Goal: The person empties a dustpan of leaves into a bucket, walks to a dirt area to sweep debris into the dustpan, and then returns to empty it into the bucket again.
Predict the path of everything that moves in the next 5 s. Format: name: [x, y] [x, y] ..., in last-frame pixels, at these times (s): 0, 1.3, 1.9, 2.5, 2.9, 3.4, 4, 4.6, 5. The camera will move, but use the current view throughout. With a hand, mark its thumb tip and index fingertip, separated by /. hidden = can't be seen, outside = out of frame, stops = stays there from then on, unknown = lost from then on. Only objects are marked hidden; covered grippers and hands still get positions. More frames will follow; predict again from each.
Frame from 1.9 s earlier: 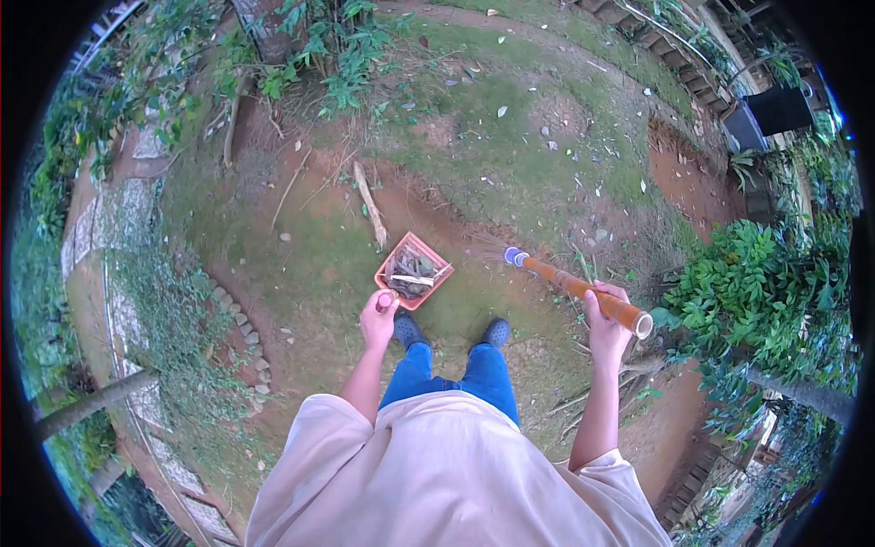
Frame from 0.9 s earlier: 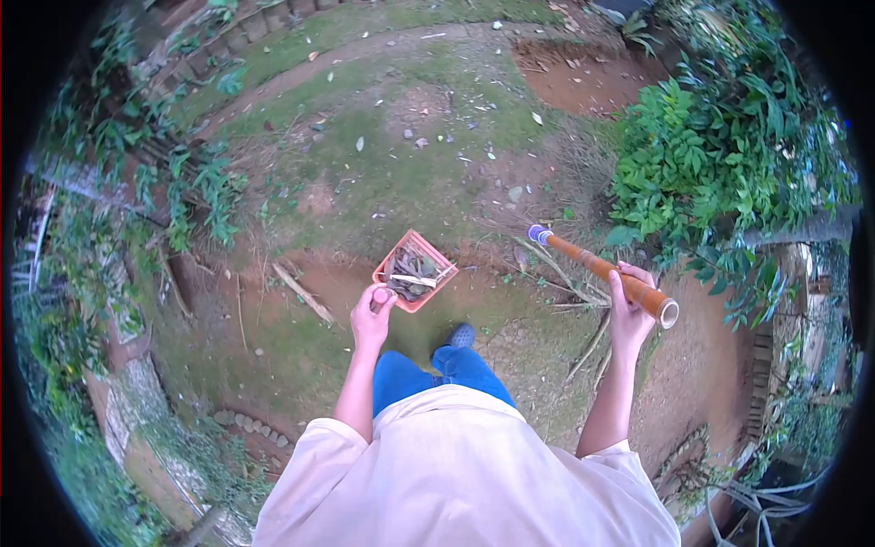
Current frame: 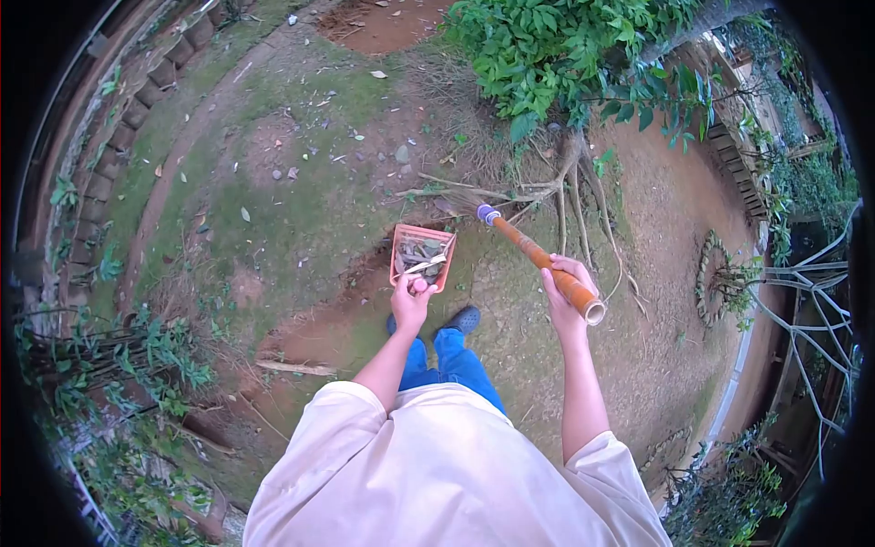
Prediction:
orange long-handled dustpan: [422, 260] [431, 284] [429, 335] [415, 355] [405, 369] [402, 367] [401, 380] [401, 390] [399, 401]
bamboo-handled broom: [526, 248] [540, 282] [558, 302] [503, 354] [495, 354] [495, 374] [496, 359] [493, 394] [481, 384]
bunch of dry leaves and twigs: [421, 258] [430, 282] [429, 333] [413, 354] [405, 369] [400, 368] [400, 379] [400, 389] [398, 400]
left hand: [434, 290]/[418, 282] [430, 331]/[415, 322] [425, 366]/[412, 360] [412, 384]/[399, 379] [407, 395]/[394, 391] [405, 397]/[391, 394] [400, 413]/[388, 410] [401, 422]/[389, 419] [399, 431]/[388, 430]
right hand: [546, 271]/[555, 268] [560, 299]/[568, 294] [585, 313]/[592, 307] [527, 363]/[532, 358] [515, 367]/[520, 364] [523, 378]/[529, 374] [518, 368]/[523, 366] [521, 395]/[525, 391] [509, 388]/[513, 386]

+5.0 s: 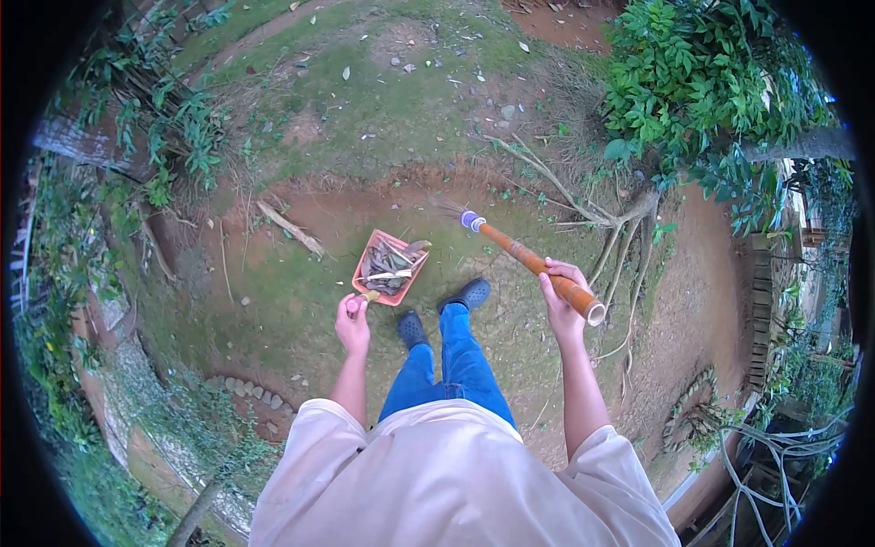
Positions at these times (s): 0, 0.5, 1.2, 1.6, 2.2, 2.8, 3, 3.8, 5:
orange long-handled dustpan: [388, 269] [383, 273] [377, 271] [378, 271] [396, 281] [512, 329] [562, 361] [650, 466] [663, 519]
bamboo-handled broom: [517, 252] [498, 280] [446, 244] [474, 261] [566, 306] [633, 425] [637, 466] outside outside
bunch of dry leaves and twigs: [388, 268] [383, 273] [379, 269] [379, 269] [397, 282] [514, 329] [564, 361] [650, 467] [663, 520]
left hand: [364, 303]/[353, 295] [363, 304]/[352, 296] [358, 304]/[348, 297] [360, 305]/[347, 299] [375, 299]/[364, 292] [482, 333]/[474, 320] [535, 355]/[533, 340] [664, 445]/[668, 439] [686, 503]/[688, 501]
right hand: [543, 275]/[550, 273] [530, 299]/[538, 295] [461, 265]/[464, 258] [501, 278]/[509, 270] [589, 322]/[602, 319] [645, 431]/[651, 432] [647, 471]/[651, 473] outside outside

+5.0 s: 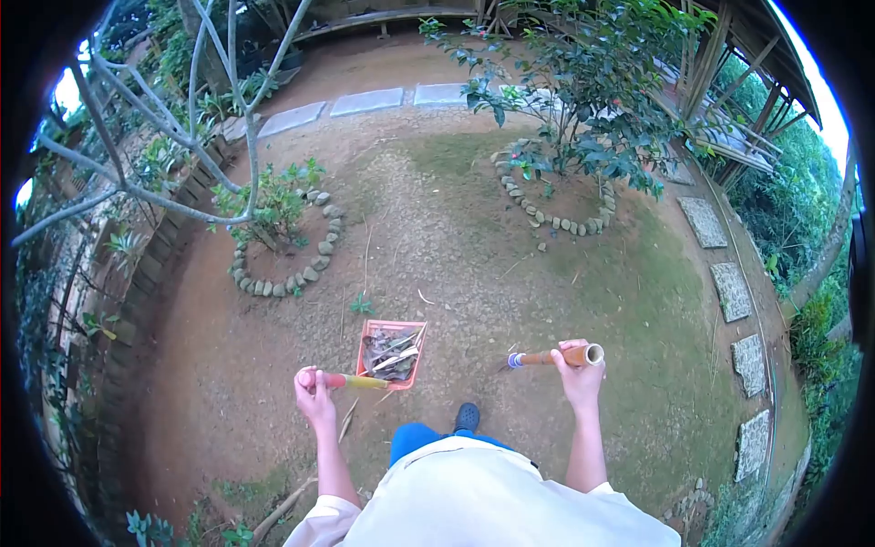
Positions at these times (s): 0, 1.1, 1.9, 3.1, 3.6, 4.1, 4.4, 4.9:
orange long-handled dustpan: [388, 357] [376, 139] [369, 86] [353, 58] [353, 49] [348, 40] [346, 38] [336, 32]
bamboo-handled broom: [544, 358] [437, 105] [412, 60] [390, 34] [384, 32] [372, 20] [368, 18] [356, 19]
bunch of dry leaves and twigs: [391, 354] [377, 138] [369, 85] [353, 58] [353, 49] [349, 40] [347, 38] [336, 32]
left hand: [318, 372]/[312, 368] [349, 146]/[342, 141] [346, 89]/[340, 87] [341, 60]/[336, 59] [341, 52]/[337, 51] [340, 42]/[337, 42] [337, 40]/[334, 40] [328, 34]/[325, 35]
right hand: [555, 354]/[564, 349] [441, 107]/[444, 102] [414, 60]/[417, 57] [396, 30]/[398, 28] [388, 29]/[390, 27] [374, 19]/[376, 17] [371, 17]/[372, 16] [358, 18]/[359, 16]

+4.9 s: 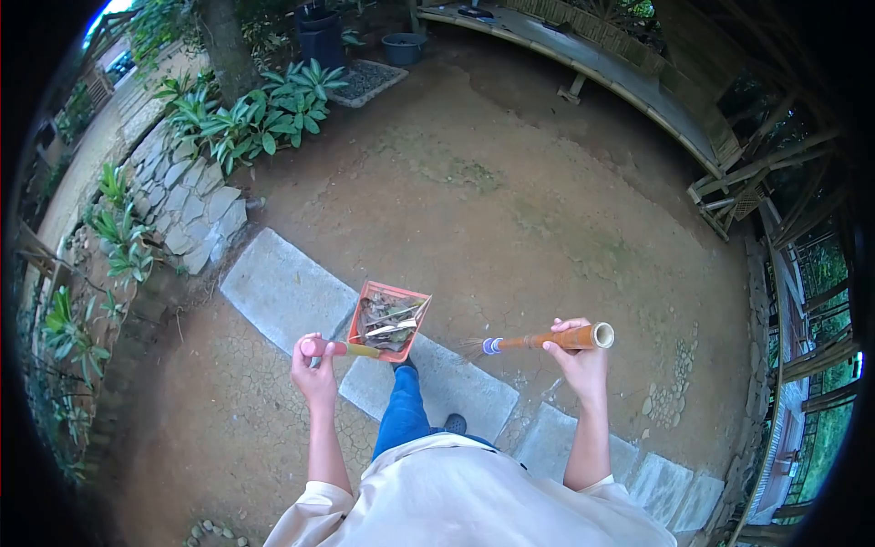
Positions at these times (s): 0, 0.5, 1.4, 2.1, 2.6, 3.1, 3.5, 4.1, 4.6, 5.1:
orange long-handled dustpan: [387, 324] [344, 188] [378, 78] [385, 32] [401, 16] [405, 5] outside outside stops
bamboo-handled broom: [533, 341] [463, 165] [450, 62] [445, 25] [447, 13] [440, 1] outside stops
bunch of dry leaves and twigs: [388, 321] [345, 187] [379, 78] [385, 32] [402, 16] [406, 5] outside outside stops
left hand: [330, 346]/[315, 335] [313, 199]/[304, 192] [347, 81]/[341, 77] [367, 33]/[363, 30] [383, 14]/[380, 12] [391, 5]/[388, 3] outside outside outside outside
right hand: [547, 346]/[562, 332] [480, 158]/[492, 148] [458, 60]/[465, 55] [453, 22]/[459, 19] [452, 11]/[456, 9] outside outside stops

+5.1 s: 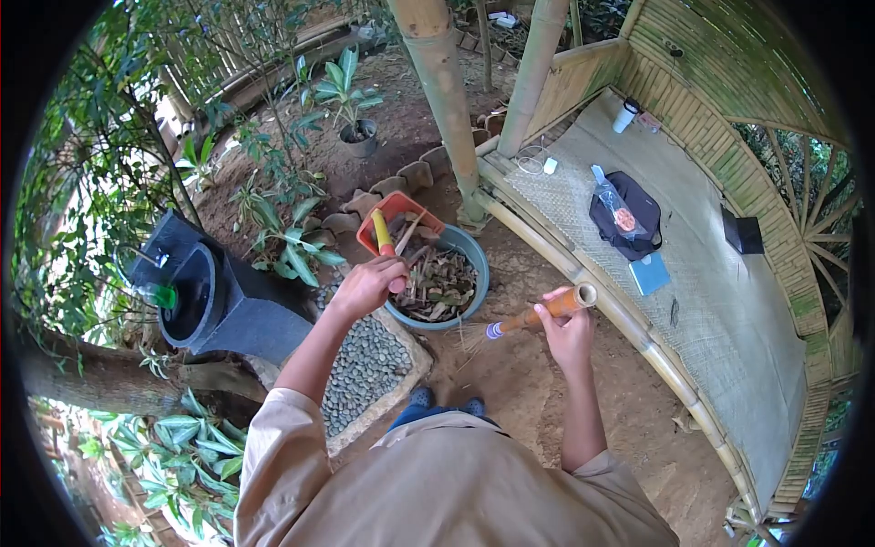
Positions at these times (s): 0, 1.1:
orange long-handled dustpan: [398, 231] [420, 286]
left hand: [392, 283]/[402, 276] [408, 343]/[413, 340]
right hand: [539, 307]/[554, 296] [539, 323]/[556, 314]

